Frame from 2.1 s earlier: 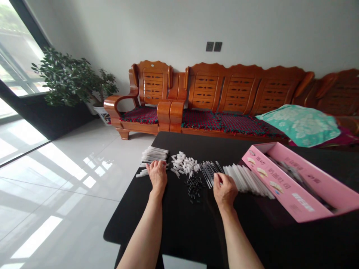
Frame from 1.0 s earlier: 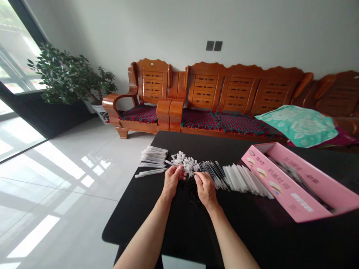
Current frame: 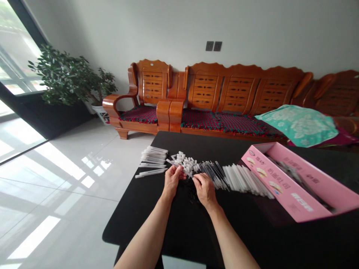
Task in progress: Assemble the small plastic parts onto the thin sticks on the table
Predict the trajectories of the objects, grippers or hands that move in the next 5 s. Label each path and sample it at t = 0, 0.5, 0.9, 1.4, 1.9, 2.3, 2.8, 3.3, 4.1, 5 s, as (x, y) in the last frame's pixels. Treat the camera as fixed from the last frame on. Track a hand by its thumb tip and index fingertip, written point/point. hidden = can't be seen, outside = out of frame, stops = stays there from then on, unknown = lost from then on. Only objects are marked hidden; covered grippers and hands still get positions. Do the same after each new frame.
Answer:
translucent white pen barrel: (179, 168) (179, 168) (179, 168) (179, 168) (173, 167) (175, 167) (165, 170) (185, 170) (184, 172) (183, 173)
thin black pen refill: hidden hidden hidden hidden (192, 178) (193, 177) (218, 169) hidden hidden hidden
left hand: (183, 166)/(183, 169) (183, 166)/(183, 169) (184, 166)/(183, 169) (182, 166)/(182, 169) (178, 164)/(178, 167) (181, 166)/(181, 169) (170, 163)/(171, 164) (185, 168)/(186, 166) (178, 164)/(178, 166) (178, 164)/(180, 168)
right hand: (195, 177)/(193, 179) (194, 177)/(193, 178) (194, 177)/(193, 178) (195, 177)/(194, 180) (195, 182)/(195, 184) (197, 178)/(195, 177) (225, 175)/(223, 177) (194, 175)/(192, 173) (192, 179)/(190, 187) (189, 179)/(189, 186)

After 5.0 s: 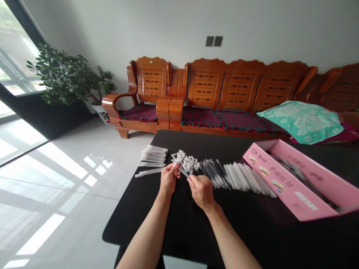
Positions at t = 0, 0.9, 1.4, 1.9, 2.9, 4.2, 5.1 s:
translucent white pen barrel: (183, 173) (205, 170) (239, 176) hidden hidden hidden hidden
translucent white pen barrel: (152, 170) (152, 170) (152, 170) (152, 170) (153, 172) (178, 169) (177, 167)
left hand: (178, 163)/(180, 167) (181, 164)/(183, 165) (182, 167)/(180, 167) (179, 169)/(178, 164) (164, 169)/(165, 168) (187, 173)/(190, 172) (180, 164)/(182, 166)
right hand: (190, 178)/(189, 186) (207, 172)/(205, 172) (239, 174)/(238, 172) (232, 172)/(231, 172) (226, 173)/(224, 173) (197, 175)/(194, 172) (195, 177)/(191, 177)

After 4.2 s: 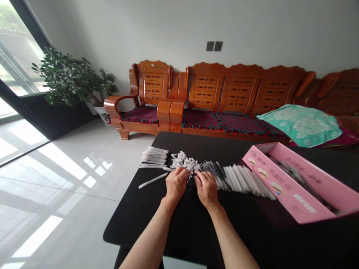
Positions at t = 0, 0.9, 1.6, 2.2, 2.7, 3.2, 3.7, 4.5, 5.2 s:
translucent white pen barrel: (178, 170) (178, 168) (179, 168) (178, 168) (178, 168) (178, 168) (178, 168) (170, 167) (161, 166)
thin black pen refill: hidden hidden hidden hidden hidden hidden hidden (193, 177) (210, 173)
left hand: (187, 174)/(191, 173) (180, 166)/(182, 167) (180, 166)/(182, 168) (180, 165)/(181, 168) (180, 165)/(181, 168) (180, 165)/(181, 168) (180, 165)/(181, 168) (173, 164)/(175, 166) (164, 162)/(166, 163)
right hand: (197, 177)/(194, 173) (195, 178)/(192, 179) (193, 178)/(192, 181) (194, 178)/(192, 180) (193, 178)/(192, 180) (193, 178)/(192, 179) (193, 179)/(192, 178) (197, 179)/(197, 180) (213, 176)/(210, 176)

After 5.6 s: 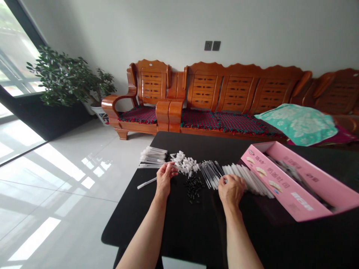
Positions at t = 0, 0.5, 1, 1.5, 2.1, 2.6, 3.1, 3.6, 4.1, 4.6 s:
translucent white pen barrel: (167, 167) (182, 167) (183, 173) (184, 173) (183, 173) (184, 172) (184, 174) (186, 174) (218, 171) (237, 173)
left hand: (172, 164)/(174, 164) (179, 166)/(181, 160) (179, 166)/(180, 167) (178, 165)/(179, 167) (179, 165)/(180, 167) (180, 166)/(182, 168) (180, 166)/(182, 169) (175, 164)/(177, 166) (182, 168)/(182, 169) (182, 171)/(180, 170)
right hand: (224, 176)/(222, 178) (195, 178)/(192, 179) (194, 179)/(190, 186) (193, 179)/(188, 185) (192, 178)/(189, 185) (192, 178)/(187, 184) (190, 181)/(189, 187) (193, 180)/(192, 187) (220, 173)/(219, 171) (238, 176)/(236, 171)

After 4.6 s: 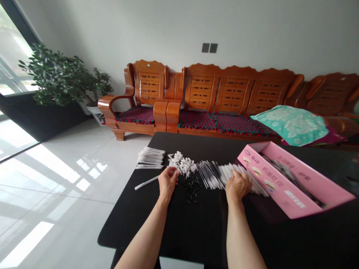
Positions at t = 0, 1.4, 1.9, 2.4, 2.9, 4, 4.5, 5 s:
translucent white pen barrel: (149, 181) (174, 175) (184, 170) (177, 168) stops
left hand: (180, 171)/(178, 170) (184, 173)/(186, 174) (185, 170)/(186, 175) (182, 167)/(182, 169) (181, 167)/(181, 170) stops
right hand: (235, 176)/(232, 171) (198, 175)/(193, 174) (199, 175)/(195, 174) (192, 177)/(189, 178) stops

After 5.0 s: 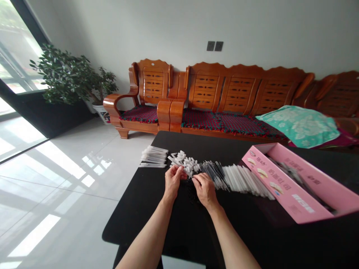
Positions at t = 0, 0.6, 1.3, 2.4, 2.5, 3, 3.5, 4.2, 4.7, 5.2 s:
translucent white pen barrel: (180, 167) (173, 165) (173, 166) (164, 165) (165, 166) (176, 163) (184, 170) (184, 172) stops
thin black pen refill: hidden (193, 178) (194, 177) (208, 175) (214, 170) (213, 174) hidden hidden hidden hidden
left hand: (184, 167)/(184, 171) (178, 164)/(177, 168) (177, 164)/(177, 167) (167, 162)/(168, 164) (168, 163)/(169, 164) (181, 167)/(183, 167) (187, 171)/(189, 171) (183, 167)/(185, 166) stops
right hand: (194, 178)/(192, 179) (197, 180)/(196, 181) (199, 179)/(198, 179) (209, 176)/(207, 178) (219, 176)/(216, 177) (213, 174)/(211, 171) (194, 178)/(192, 180) (192, 179)/(190, 182) (191, 179)/(191, 186) (191, 179)/(190, 186)

